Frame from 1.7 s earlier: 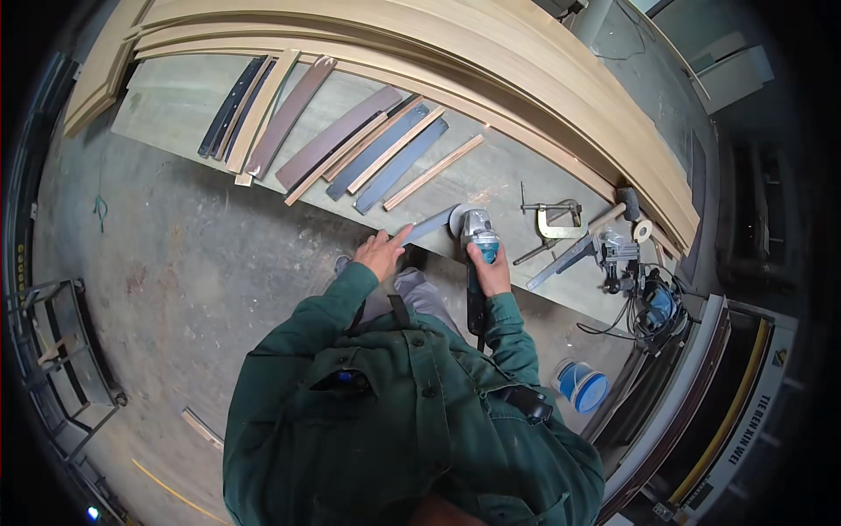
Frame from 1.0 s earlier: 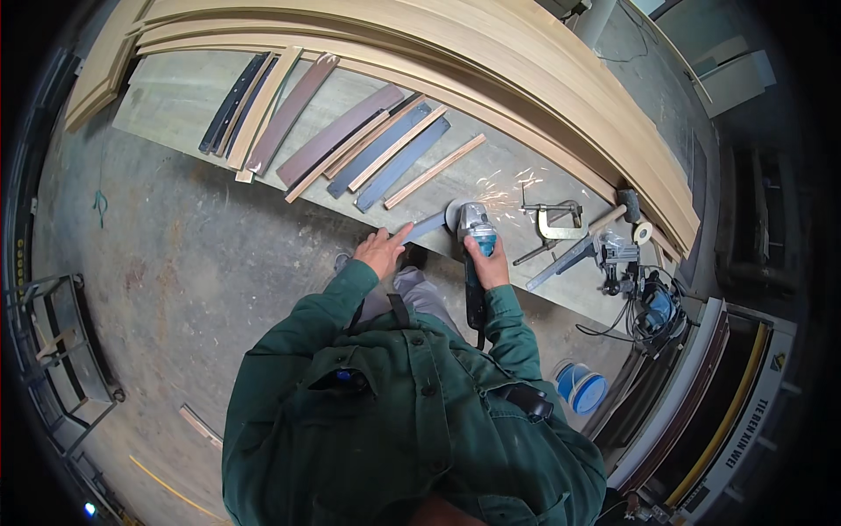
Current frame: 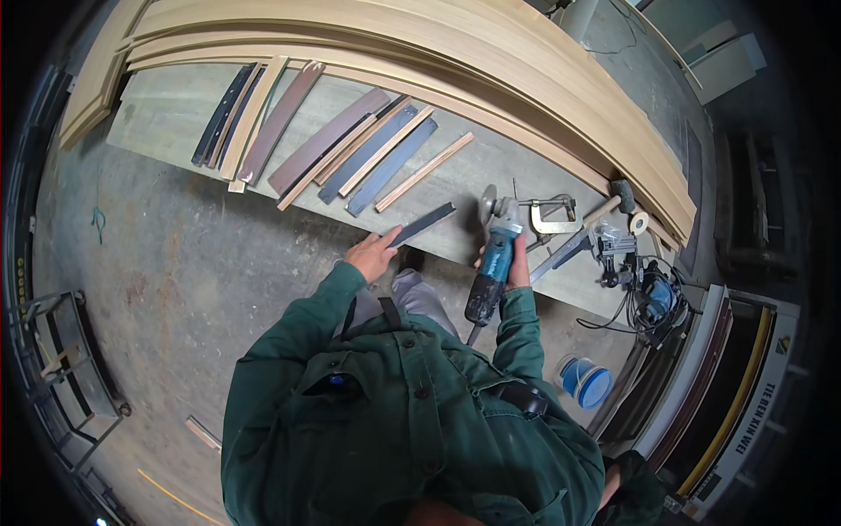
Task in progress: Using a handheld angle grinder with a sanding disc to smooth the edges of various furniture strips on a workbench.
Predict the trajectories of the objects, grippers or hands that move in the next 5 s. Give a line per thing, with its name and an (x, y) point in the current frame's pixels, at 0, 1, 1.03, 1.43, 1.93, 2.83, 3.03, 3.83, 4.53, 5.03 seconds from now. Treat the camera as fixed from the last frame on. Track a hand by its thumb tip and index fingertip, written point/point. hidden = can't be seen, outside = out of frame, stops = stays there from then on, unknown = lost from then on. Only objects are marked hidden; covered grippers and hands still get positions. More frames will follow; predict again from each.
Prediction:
teal angle grinder: (497, 256) (509, 269) (509, 269) (496, 256) (505, 264) (497, 262) (498, 261) (497, 267) (501, 270) (493, 267)
narrow blue-grey faced wood strip: (399, 237) (416, 224) (416, 226) (416, 225) (417, 226) (416, 226) (416, 225) (414, 231) stops
left hand: (393, 252)/(399, 225) (430, 232)/(433, 234) (433, 239)/(434, 239) (407, 236)/(412, 216) (407, 236)/(412, 218) (407, 237)/(413, 219) (407, 237)/(413, 219) (397, 241)/(420, 224) stops
right hand: (525, 235)/(491, 240) (524, 253)/(510, 253) (516, 251)/(511, 249) (488, 242)/(501, 236) (500, 243)/(510, 241) (489, 246)/(504, 241) (491, 247)/(503, 243) (488, 256)/(506, 246) (495, 252)/(509, 247) (484, 258)/(503, 249)

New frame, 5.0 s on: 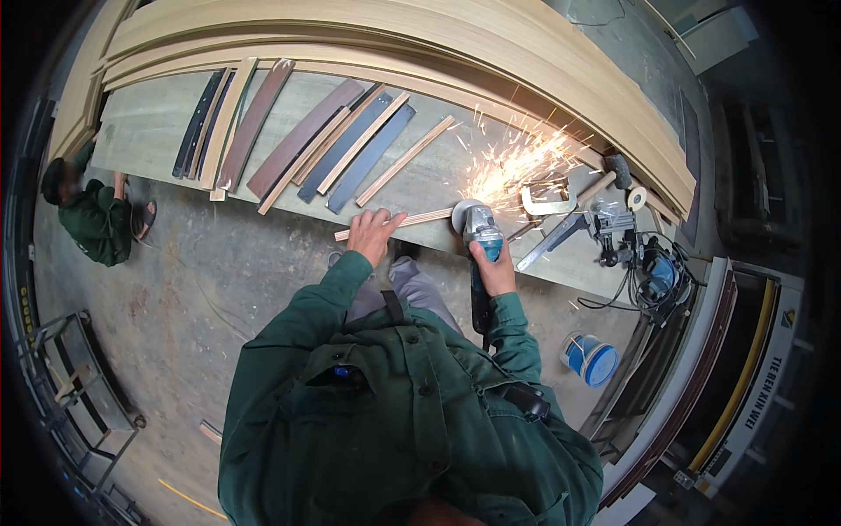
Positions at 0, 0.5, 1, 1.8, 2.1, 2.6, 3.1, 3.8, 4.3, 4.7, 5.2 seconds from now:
teal angle grinder: (484, 254) (481, 254) (502, 258) (502, 275) (501, 276) (505, 269) (506, 278) (483, 247) (478, 240) (497, 254) (488, 264)
narrow blue-grey faced wood strip: (398, 222) (397, 222) (402, 222) (283, 128) (262, 127) (270, 134) (321, 175) (401, 212) (396, 215) (297, 140) (276, 133)
left hand: (382, 234)/(404, 214) (382, 232)/(404, 214) (372, 242)/(384, 219) (255, 180)/(255, 172) (230, 164)/(229, 155) (256, 174)/(246, 162) (278, 109)/(287, 107) (405, 225)/(408, 200) (398, 227)/(402, 206) (303, 155)/(295, 131) (290, 160)/(278, 142)
right hand: (473, 245)/(493, 234) (471, 245)/(491, 234) (517, 232)/(518, 232) (536, 257)/(507, 252) (536, 257)/(508, 252) (538, 254)/(510, 249) (539, 262)/(512, 256) (474, 243)/(498, 225) (471, 230)/(489, 219) (522, 229)/(507, 229) (520, 249)/(488, 250)

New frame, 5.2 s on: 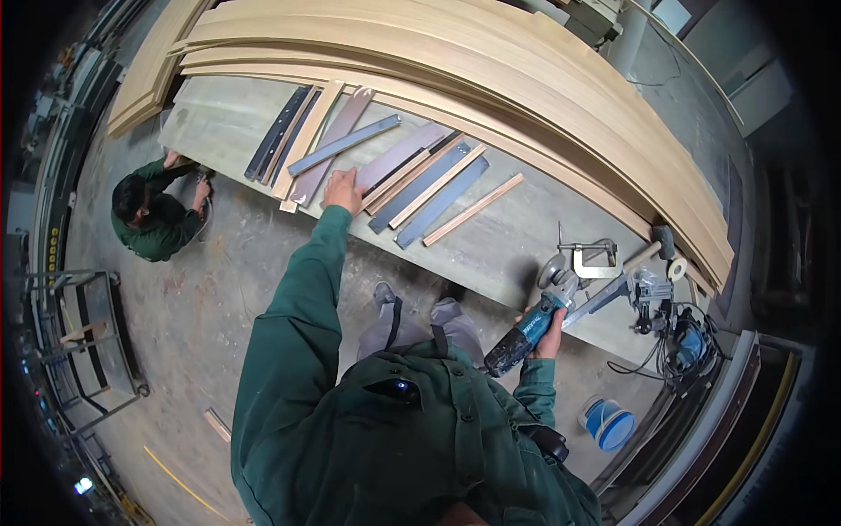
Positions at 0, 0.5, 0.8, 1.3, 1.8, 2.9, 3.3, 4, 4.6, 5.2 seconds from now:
teal angle grinder: (535, 321) (534, 326) (539, 309) (512, 293) (521, 294) (531, 292) (515, 291) (513, 286) (513, 285) (531, 291)
wide mauve-brown strip: (392, 159) (390, 155) (454, 255) (453, 272) (454, 271) (454, 268) (450, 270) (447, 271) (445, 270) (451, 267)
left hand: (364, 188)/(355, 169) (364, 184)/(353, 172) (425, 286)/(421, 247) (430, 300)/(434, 264) (428, 299)/(433, 262) stops
right hand: (567, 311)/(536, 307) (566, 315)/(539, 310) (558, 295)/(549, 290) (503, 285)/(528, 270) (512, 283)/(533, 271) (523, 277)/(541, 268) (504, 282)/(530, 268) (502, 277)/(529, 262) (502, 275)/(526, 261) (527, 274)/(541, 269)

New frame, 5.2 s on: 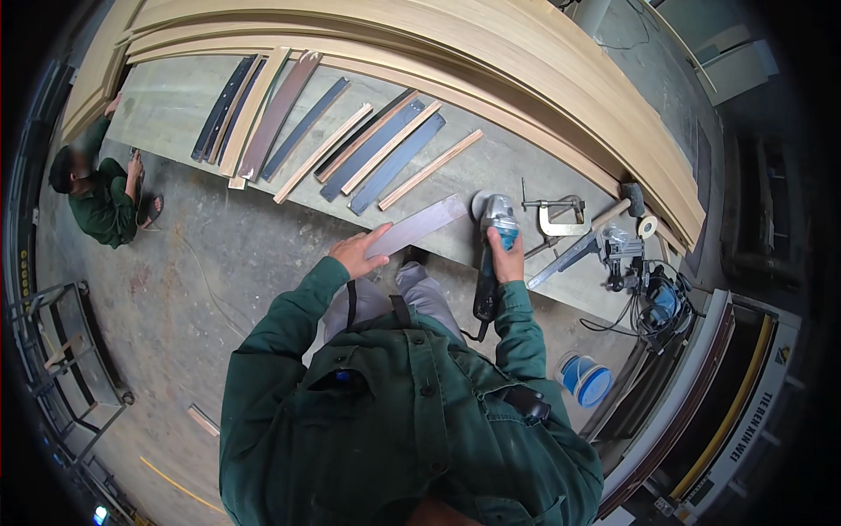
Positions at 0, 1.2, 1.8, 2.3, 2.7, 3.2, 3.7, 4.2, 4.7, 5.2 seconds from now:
teal angle grinder: (495, 249) (490, 261) (491, 263) (501, 267) (493, 263) (490, 252) (499, 255) (504, 250) (504, 283) (502, 288)
wide mauve-brown strip: (407, 229) (403, 227) (404, 227) (406, 228) (405, 227) (405, 227) (406, 226) (404, 226) (314, 160) (235, 93)
left hand: (385, 260)/(388, 222) (422, 236)/(420, 205) (423, 236)/(422, 207) (423, 236)/(422, 208) (423, 236)/(422, 207) (424, 235)/(423, 207) (424, 236)/(423, 207) (422, 236)/(419, 205) (320, 176)/(319, 143) (318, 148)/(314, 143)
right hand: (490, 231)/(504, 225) (483, 250)/(502, 234) (482, 253)/(503, 239) (492, 252)/(507, 244) (485, 252)/(505, 241) (482, 238)/(499, 226) (490, 237)/(506, 227) (500, 230)/(510, 226) (529, 261)/(518, 260) (527, 266)/(520, 262)

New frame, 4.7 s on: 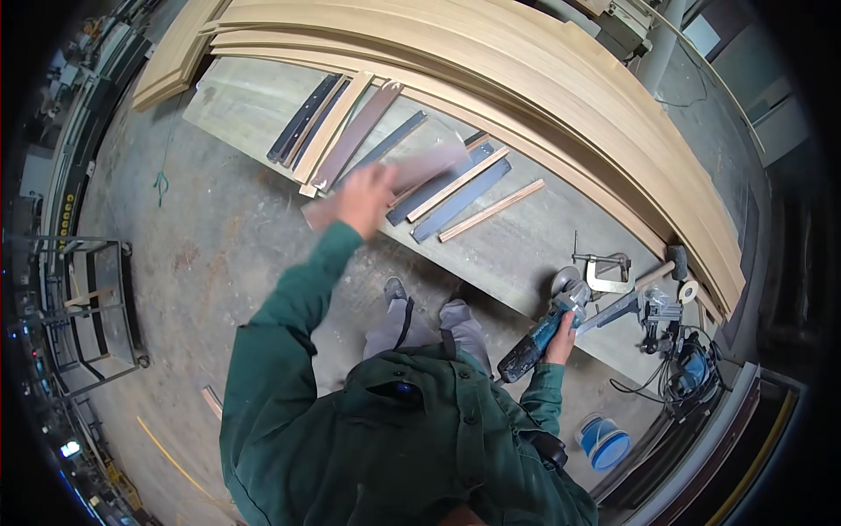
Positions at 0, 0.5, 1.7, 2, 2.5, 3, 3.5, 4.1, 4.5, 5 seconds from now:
teal angle grinder: (543, 331) (540, 335) (536, 306) (535, 314) stops
wide mauve-brown strip: (385, 183) (319, 105) stops
narrow blue-grey faced wood strip: (438, 141) (398, 170) (467, 266) stops
left hand: (389, 198)/(394, 168) (390, 173)/(387, 167) (487, 276)/(497, 256) stops
right hand: (571, 312)/(560, 311) (567, 317)/(561, 313) (532, 295)/(545, 291) (529, 301)/(545, 297) stops

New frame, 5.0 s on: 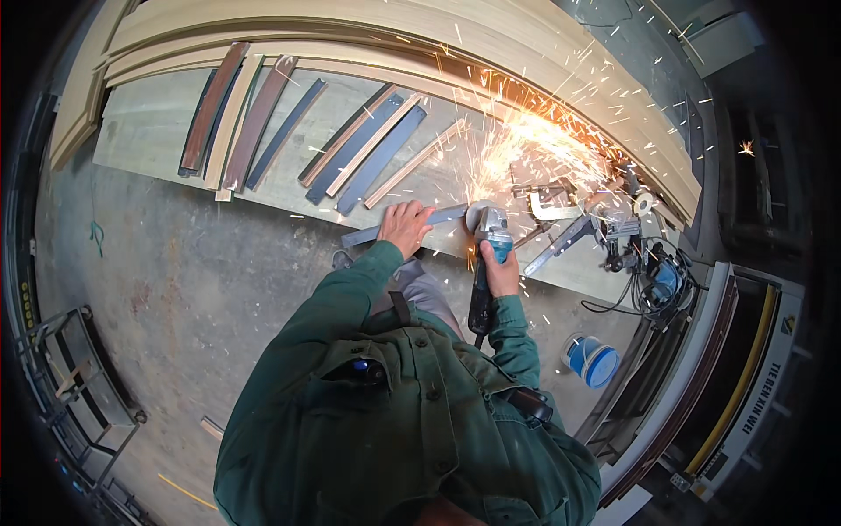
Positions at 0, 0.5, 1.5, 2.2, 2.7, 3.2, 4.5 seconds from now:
teal angle grinder: (490, 256) (491, 258) (488, 255) (488, 256) (484, 255) (510, 272) (487, 255)
narrow blue-grey faced wood strip: (403, 225) (404, 225) (404, 225) (405, 224) (404, 224) (392, 203) (400, 224)
left hand: (429, 229)/(433, 210) (429, 228)/(433, 209) (430, 229)/(434, 209) (431, 229)/(435, 209) (430, 228)/(434, 209) (394, 198)/(387, 186) (421, 232)/(424, 212)
right hand: (483, 244)/(496, 239) (482, 245)/(496, 238) (478, 245)/(493, 236) (478, 245)/(495, 236) (475, 245)/(493, 236) (526, 251)/(521, 252) (478, 246)/(494, 235)

